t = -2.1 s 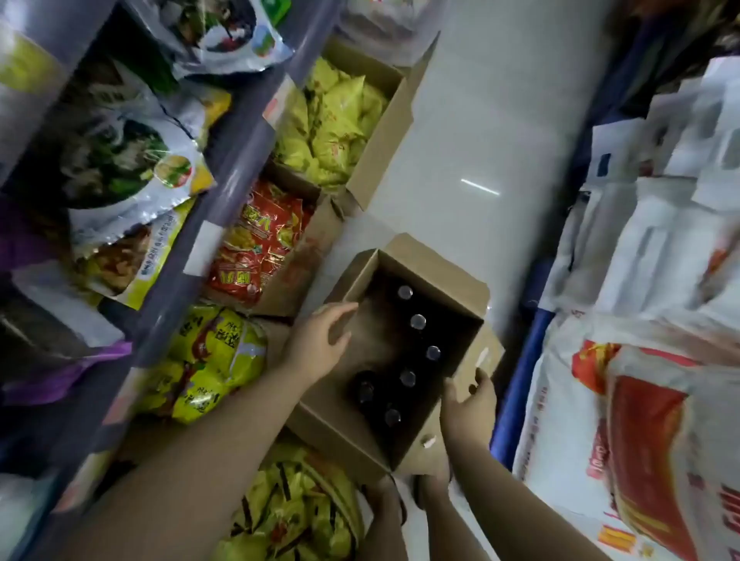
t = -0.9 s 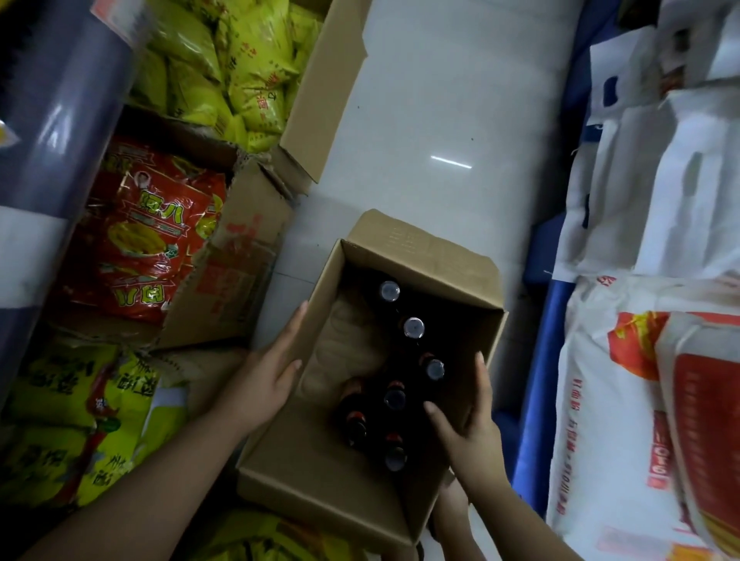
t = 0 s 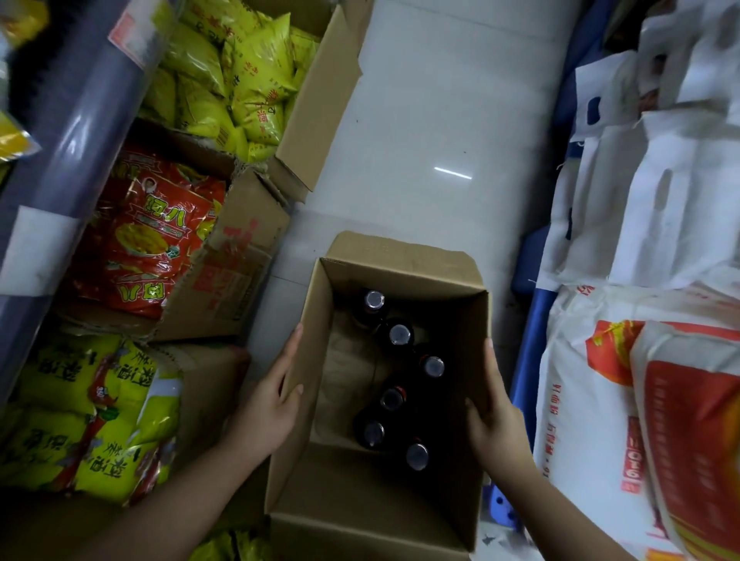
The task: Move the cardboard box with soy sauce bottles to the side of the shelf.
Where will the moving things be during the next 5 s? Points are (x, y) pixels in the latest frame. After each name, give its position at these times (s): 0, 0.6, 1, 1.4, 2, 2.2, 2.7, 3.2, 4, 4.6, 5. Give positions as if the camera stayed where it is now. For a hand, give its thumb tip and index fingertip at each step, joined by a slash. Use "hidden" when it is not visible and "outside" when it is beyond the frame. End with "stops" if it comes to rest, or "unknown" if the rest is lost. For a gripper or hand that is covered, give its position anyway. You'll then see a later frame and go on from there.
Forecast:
open cardboard box: (387, 399) (495, 389) hidden hidden hidden hidden hidden outside outside outside outside
left hand: (306, 382)/(301, 321) (330, 336)/(334, 198) unknown
right hand: (469, 404)/(488, 338) (679, 384)/outside unknown

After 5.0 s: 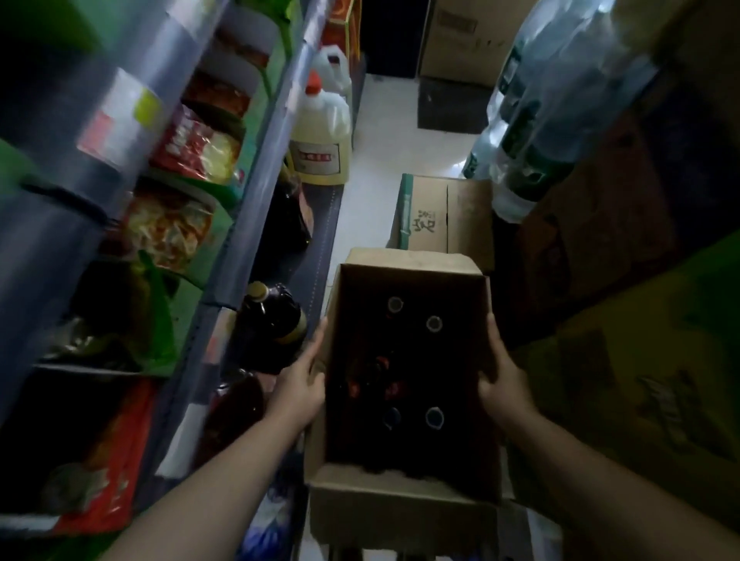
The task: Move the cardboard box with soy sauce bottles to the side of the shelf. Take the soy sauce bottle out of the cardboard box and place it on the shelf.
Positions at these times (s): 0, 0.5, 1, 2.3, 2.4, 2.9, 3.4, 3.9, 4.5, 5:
open cardboard box: (407, 387) (402, 403) (396, 422) (395, 400) stops
dark soy sauce bottle, red label: (391, 421) (391, 421) (391, 421) (391, 421) (391, 421) (402, 439) (411, 442) (416, 441) (420, 450) (420, 438)
dark soy sauce bottle, red label: (430, 420) (430, 420) (430, 420) (430, 420) (430, 420) (430, 420) (430, 420) (417, 378) stops
left hand: (319, 373)/(324, 317) (335, 386)/(339, 343) (334, 399)/(338, 356) (378, 401)/(379, 372) (377, 400)/(374, 373) (376, 405)/(373, 380) (405, 380)/(398, 356) (426, 381)/(417, 360) (431, 375)/(414, 367) (429, 374)/(420, 368)
right hand: (479, 369)/(494, 309) (454, 390)/(466, 346) (449, 403)/(456, 362) (396, 423)/(403, 386) (393, 432)/(403, 394) (404, 457)/(406, 431) (406, 441)/(403, 429) (405, 439)/(402, 426) (402, 457)/(406, 433) (402, 446)/(406, 418)

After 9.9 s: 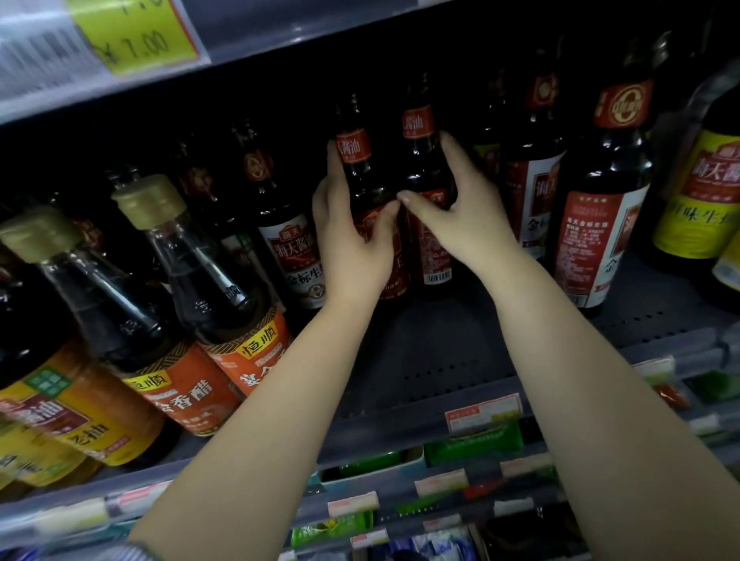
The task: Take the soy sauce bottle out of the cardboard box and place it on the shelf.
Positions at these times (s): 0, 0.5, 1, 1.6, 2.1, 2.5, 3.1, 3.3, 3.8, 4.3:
dark soy sauce bottle, red label: (425, 202) (425, 196) (484, 208) hidden hidden hidden hidden hidden hidden hidden
dark soy sauce bottle, red label: (370, 214) (370, 206) (440, 222) hidden hidden hidden hidden hidden hidden hidden
left hand: (389, 201)/(331, 148) (395, 192)/(328, 146) (687, 346)/(702, 309) outside outside outside outside outside outside outside
right hand: (398, 191)/(434, 127) (400, 188)/(442, 117) (729, 353)/outside outside outside outside outside outside outside outside

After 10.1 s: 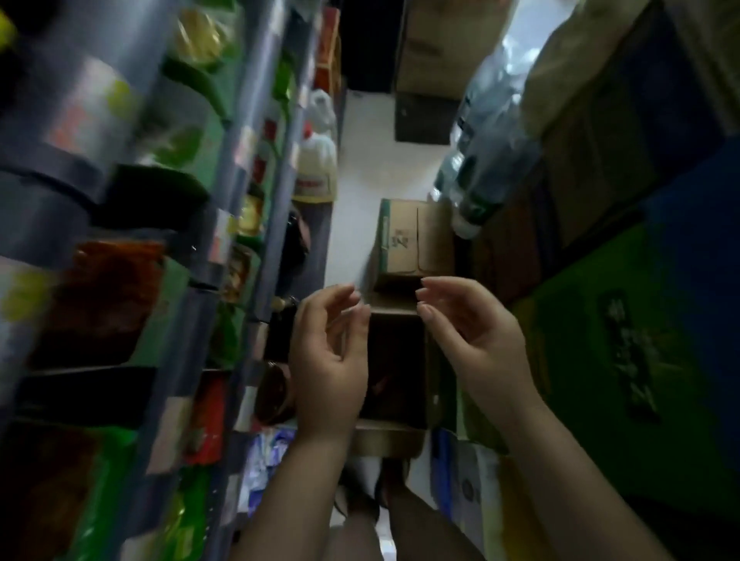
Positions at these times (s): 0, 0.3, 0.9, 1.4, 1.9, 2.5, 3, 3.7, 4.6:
left hand: (364, 306)/(357, 286) (364, 350)/(362, 335) (369, 377)/(367, 365) (366, 381)/(357, 373) (366, 372)/(357, 364) (364, 385)/(355, 378) (364, 393)/(349, 391) (360, 402)/(347, 394) (363, 396)/(352, 397)
right hand: (421, 308)/(420, 282) (401, 350)/(402, 334) (381, 380)/(383, 371) (373, 382)/(381, 374) (382, 380)/(391, 371) (377, 383)/(384, 376) (372, 389)/(392, 380) (369, 395)/(394, 393) (366, 395)/(392, 384)

